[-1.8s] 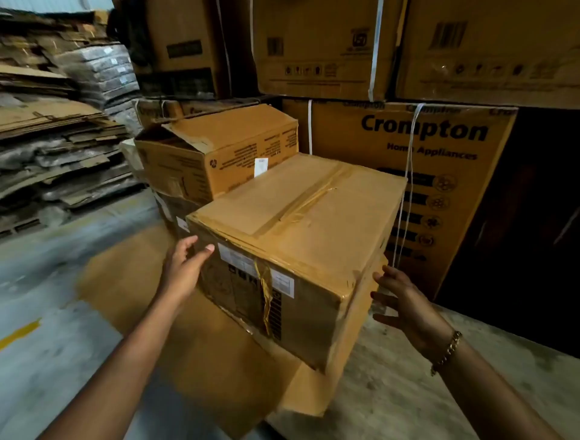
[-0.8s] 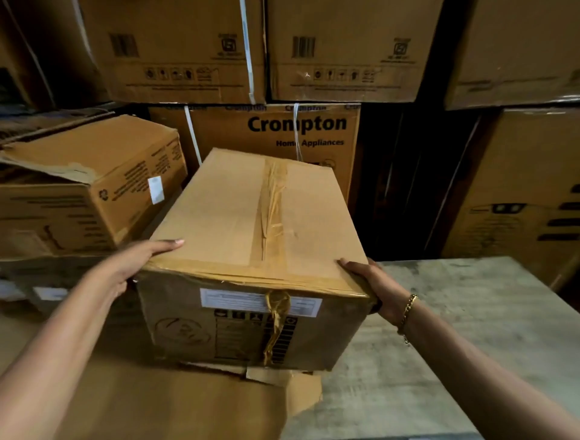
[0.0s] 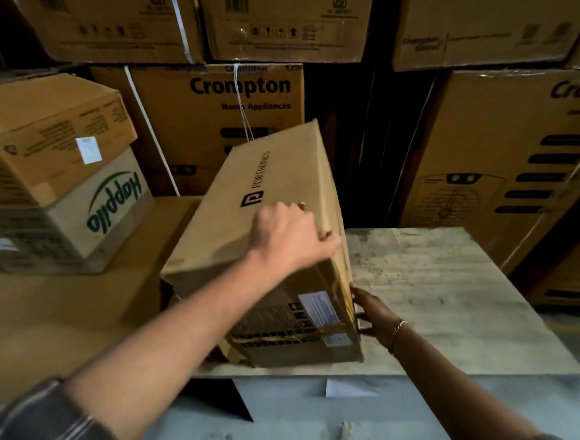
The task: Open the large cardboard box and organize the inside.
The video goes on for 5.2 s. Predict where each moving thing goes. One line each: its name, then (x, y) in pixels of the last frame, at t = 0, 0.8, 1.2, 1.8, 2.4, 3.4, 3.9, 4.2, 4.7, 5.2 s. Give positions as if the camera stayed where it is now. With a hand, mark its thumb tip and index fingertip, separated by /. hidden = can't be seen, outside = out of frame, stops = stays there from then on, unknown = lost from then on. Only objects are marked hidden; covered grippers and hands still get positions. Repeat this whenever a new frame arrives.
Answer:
large brown Portronics cardboard box: (267, 245) (304, 249) (340, 244) (409, 256) (428, 262) (519, 262) (537, 265) (543, 262) (566, 263) (542, 269)
left hand: (338, 225)/(296, 229) (252, 234)/(256, 241) (300, 213)/(310, 231) (539, 302)/(517, 253) (364, 254)/(318, 246) (453, 271)/(440, 276) (472, 271)/(456, 274) (476, 268)/(452, 273) (469, 266)/(434, 272) (476, 272)/(443, 280)
right hand: (350, 283)/(342, 297) (361, 245)/(374, 239) (412, 240)/(415, 242) (537, 303)/(516, 317) (529, 274)/(530, 268) outside outside outside/(565, 275) outside outside

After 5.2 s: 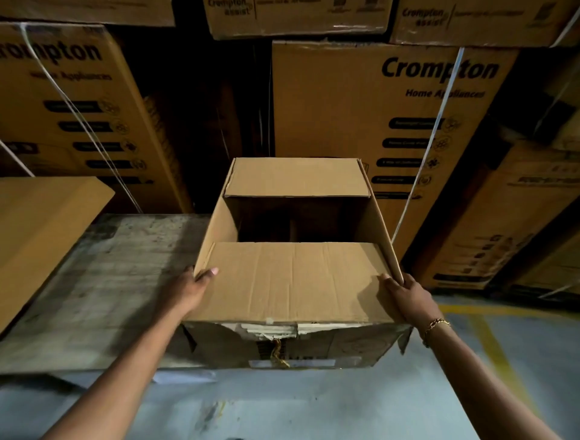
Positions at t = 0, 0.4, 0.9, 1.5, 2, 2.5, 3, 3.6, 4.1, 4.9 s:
large brown Portronics cardboard box: (295, 263) (299, 264) (309, 264) (308, 253) (301, 255) (295, 260) (294, 251) (293, 239) (295, 244) (293, 227)
left hand: (214, 267)/(196, 274) (214, 253)/(191, 246) (233, 202)/(217, 186) (255, 156)/(238, 130) (281, 234)/(271, 239) (273, 246)/(249, 260) (251, 370)/(241, 318) (253, 340)/(232, 321) (259, 344)/(236, 308) outside
right hand: (383, 273)/(391, 277) (367, 254)/(376, 227) (328, 174)/(340, 146) (327, 156)/(336, 133) (319, 229)/(318, 234) (342, 244)/(341, 259) (342, 371)/(346, 321) (344, 342)/(352, 322) (334, 349)/(348, 309) outside

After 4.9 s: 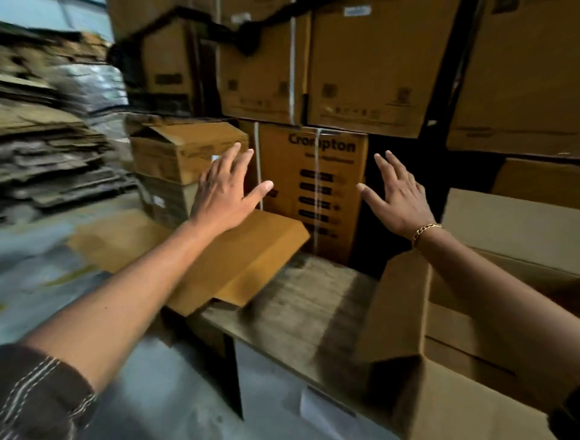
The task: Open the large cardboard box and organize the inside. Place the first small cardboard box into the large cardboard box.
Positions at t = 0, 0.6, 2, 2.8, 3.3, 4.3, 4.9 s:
small orange-brown cardboard box: (186, 150) (186, 150) (156, 144) (158, 142) (181, 136) (386, 197) (526, 194)
left hand: (267, 181)/(248, 150) (117, 151)/(122, 157) (135, 124)/(141, 142) (145, 137)/(151, 148) (163, 148)/(177, 160) (345, 205)/(351, 207) (460, 203)/(449, 197)
right hand: (360, 183)/(379, 153) (221, 153)/(242, 147) (176, 132)/(196, 158) (181, 142)/(189, 150) (200, 152)/(225, 157) (449, 221)/(483, 229) outside

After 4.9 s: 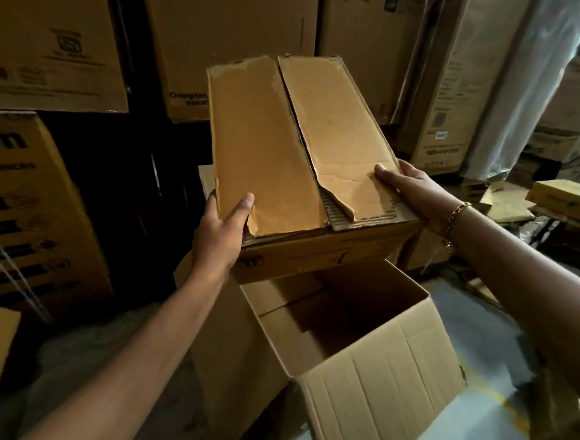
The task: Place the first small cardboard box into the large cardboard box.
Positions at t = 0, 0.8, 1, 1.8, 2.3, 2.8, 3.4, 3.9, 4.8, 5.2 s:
small orange-brown cardboard box: (304, 168) (328, 246) (326, 256) (312, 297) (307, 293) (315, 295) (332, 286) (326, 286) (340, 286) (347, 281)
left hand: (247, 195)/(226, 189) (297, 263)/(268, 269) (299, 274)/(268, 281) (308, 346)/(274, 323) (321, 302)/(291, 286) (306, 289)/(282, 270) (272, 318)/(253, 310) (274, 321)/(266, 278) (302, 306)/(288, 293) (310, 321)/(289, 302)
right hand: (375, 169)/(387, 161) (368, 229)/(364, 231) (363, 240)/(359, 243) (357, 308)/(354, 291) (305, 292)/(304, 263) (322, 300)/(307, 287) (390, 269)/(379, 254) (367, 282)/(358, 271) (375, 280)/(369, 290) (391, 299)/(385, 310)

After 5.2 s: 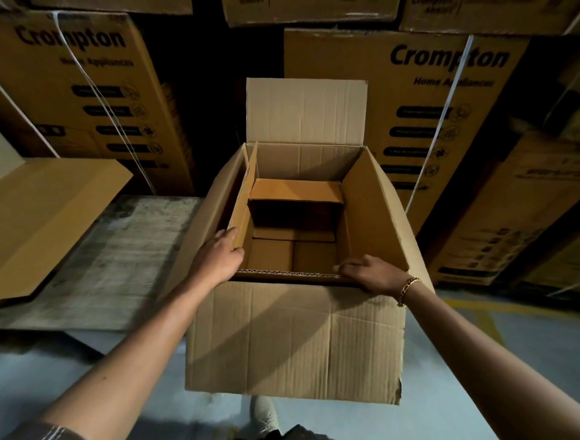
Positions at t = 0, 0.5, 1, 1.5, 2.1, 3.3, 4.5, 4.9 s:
small orange-brown cardboard box: (299, 227) (298, 224) (298, 228) (301, 235) (304, 241) (303, 230) (303, 207) (303, 207)
left hand: (239, 245)/(234, 222) (251, 231)/(239, 211) (257, 215)/(240, 181) (259, 180)/(242, 159) (252, 166)/(251, 161) (250, 167)/(249, 163) (213, 189)/(195, 163) (20, 187)/outside
right hand: (332, 264)/(336, 277) (334, 241)/(340, 243) (310, 217)/(314, 209) (314, 190)/(315, 177) (319, 189)/(319, 186) (330, 152)/(341, 140) (322, 195)/(339, 162) (170, 167)/(179, 127)

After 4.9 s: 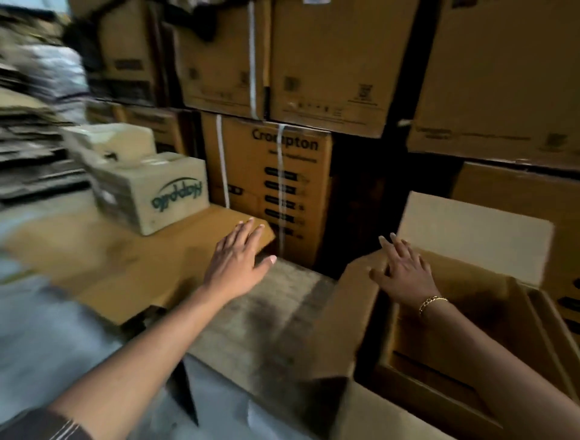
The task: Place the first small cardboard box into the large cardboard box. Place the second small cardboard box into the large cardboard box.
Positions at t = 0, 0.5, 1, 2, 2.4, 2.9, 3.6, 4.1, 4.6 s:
small Happilo cardboard box: (152, 191) (152, 191) (152, 191) (137, 181) (146, 185) (147, 195) (203, 234) (230, 263) (242, 277)
left hand: (274, 254)/(261, 224) (69, 211)/(50, 185) (43, 185)/(24, 162) (103, 156)/(107, 163) (113, 162)/(119, 174) (110, 172)/(109, 177) (165, 211)/(189, 193) (190, 245)/(212, 229) (187, 232)/(206, 244)
right hand: (369, 266)/(383, 234) (180, 218)/(197, 193) (126, 188)/(144, 168) (144, 168)/(167, 176) (149, 172)/(162, 183) (152, 186)/(164, 197) (216, 273)/(214, 283) (247, 285)/(234, 290) (246, 284)/(260, 309)

